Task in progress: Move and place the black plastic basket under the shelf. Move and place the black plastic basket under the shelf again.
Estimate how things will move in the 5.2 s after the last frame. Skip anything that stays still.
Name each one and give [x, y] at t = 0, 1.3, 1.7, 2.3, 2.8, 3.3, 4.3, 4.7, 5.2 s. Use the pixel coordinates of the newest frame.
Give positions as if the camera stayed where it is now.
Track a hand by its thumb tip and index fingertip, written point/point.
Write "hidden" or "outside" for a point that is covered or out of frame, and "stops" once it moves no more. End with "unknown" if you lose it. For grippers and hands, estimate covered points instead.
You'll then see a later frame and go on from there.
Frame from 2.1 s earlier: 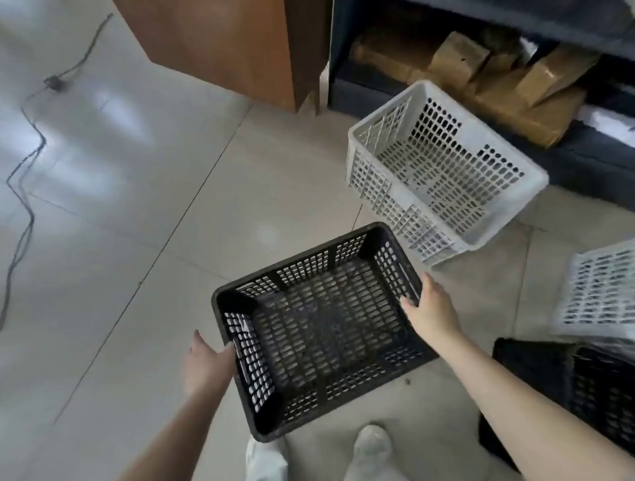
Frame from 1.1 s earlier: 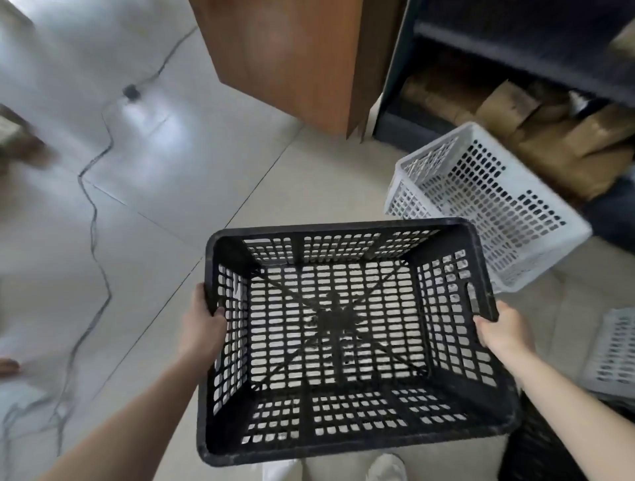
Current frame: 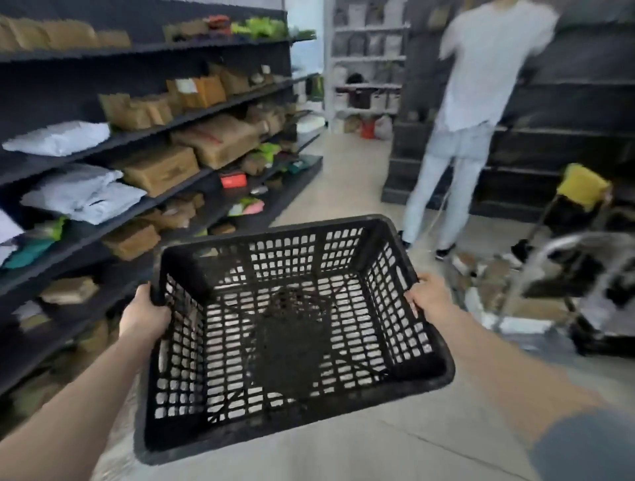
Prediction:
black plastic basket: [290, 335] outside outside outside outside outside hidden hidden hidden
left hand: [166, 313]/[156, 297] outside outside outside outside outside outside outside/[621, 202] [390, 245]/[356, 236]

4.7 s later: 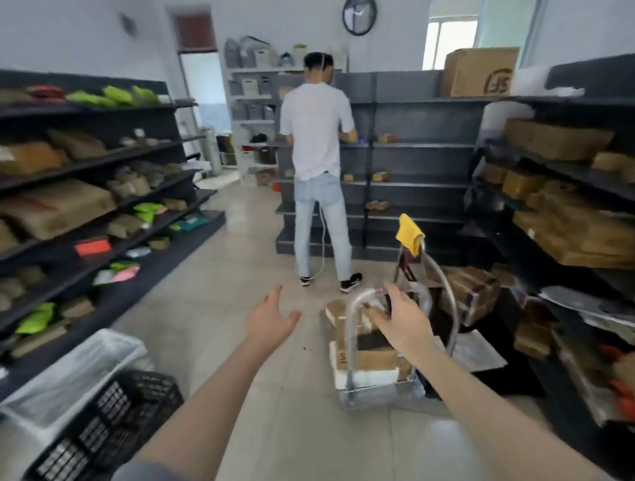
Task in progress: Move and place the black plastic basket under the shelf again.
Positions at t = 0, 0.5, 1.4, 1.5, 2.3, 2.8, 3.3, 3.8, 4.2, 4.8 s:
black plastic basket: [107, 426] [107, 426] [107, 426] [107, 426] [110, 426] [107, 416] [74, 341] [107, 261] [183, 270] outside
left hand: [298, 306]/[277, 281] [33, 353]/outside outside outside [60, 479]/outside [37, 477]/[28, 480] outside [42, 238]/[44, 233] [159, 221]/[159, 222] [378, 326]/[406, 320]
right hand: [371, 306]/[385, 280] [128, 313]/[139, 288] [55, 341]/[63, 331] [66, 345]/[74, 336] [142, 382]/[148, 372] [151, 366]/[152, 364] [145, 302]/[148, 299] [186, 244]/[195, 242] [262, 280]/[276, 282] unknown

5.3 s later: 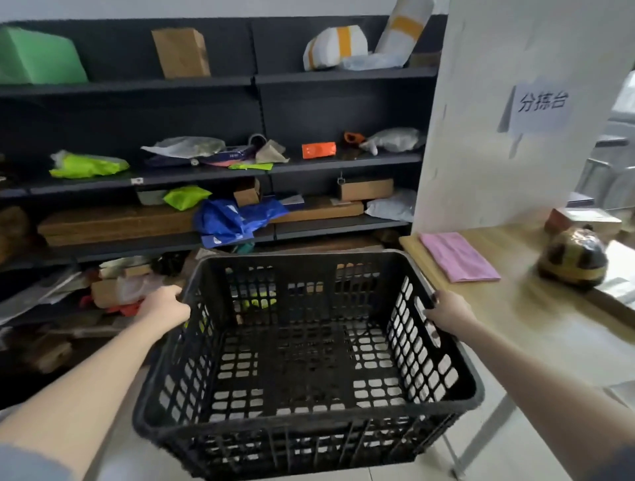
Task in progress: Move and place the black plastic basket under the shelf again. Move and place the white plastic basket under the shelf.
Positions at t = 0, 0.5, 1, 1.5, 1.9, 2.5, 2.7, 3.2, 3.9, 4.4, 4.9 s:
black plastic basket: [308, 362] [314, 290] [305, 292] [301, 305] [303, 309] [302, 309] [303, 310] [298, 294] [298, 294] hidden hidden
left hand: [184, 312]/[182, 289] [238, 273]/[237, 265] [248, 289]/[244, 283] [251, 303]/[251, 295] [254, 309]/[254, 303] [254, 310]/[253, 303] [254, 310]/[252, 304] [275, 289]/[267, 282] [247, 231]/[227, 221] [17, 381]/outside unknown
right hand: [428, 310]/[431, 306] [387, 272]/[388, 269] [362, 279]/[361, 276] [352, 296]/[353, 294] [350, 300]/[352, 299] [350, 302]/[353, 300] [350, 302]/[353, 301] [327, 283]/[334, 270] [277, 214]/[275, 197] [109, 296]/[85, 267] unknown

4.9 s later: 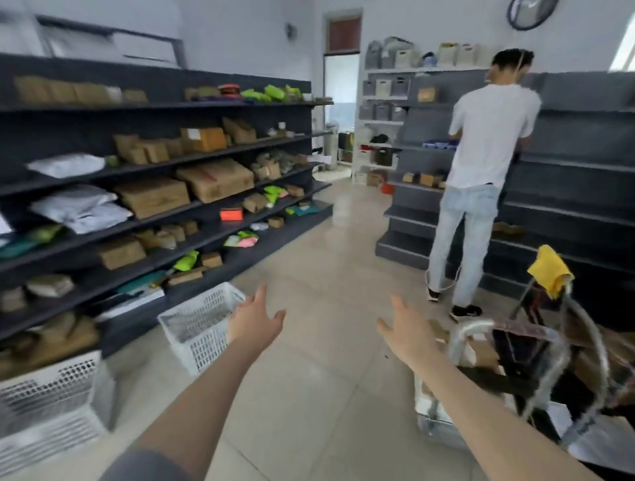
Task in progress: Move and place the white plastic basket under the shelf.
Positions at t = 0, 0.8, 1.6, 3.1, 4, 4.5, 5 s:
white plastic basket: [52, 412] [52, 412] [52, 412] [52, 412] [37, 386] [28, 274] [100, 234]
left hand: [283, 307]/[263, 281] [46, 286]/[7, 281] outside outside outside outside [36, 182]/[40, 185]
right hand: [378, 316]/[392, 287] [142, 260]/[156, 243] [20, 260]/[36, 250] [70, 366]/[92, 355] [90, 344]/[99, 341] [73, 249]/[62, 243] [132, 216]/[140, 219]

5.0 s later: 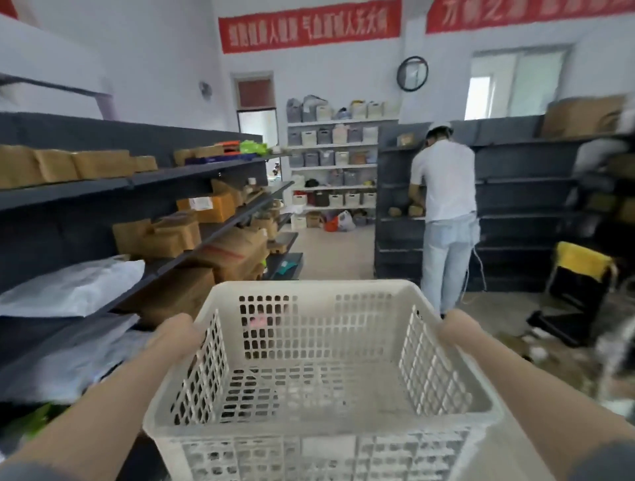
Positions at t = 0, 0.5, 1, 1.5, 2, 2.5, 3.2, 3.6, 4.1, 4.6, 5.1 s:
white plastic basket: [317, 382] [529, 340] outside outside outside hidden hidden hidden hidden hidden hidden
left hand: [193, 332]/[186, 335] [419, 275]/[414, 274] outside outside outside outside outside outside outside outside outside
right hand: [443, 328]/[442, 329] outside outside unknown

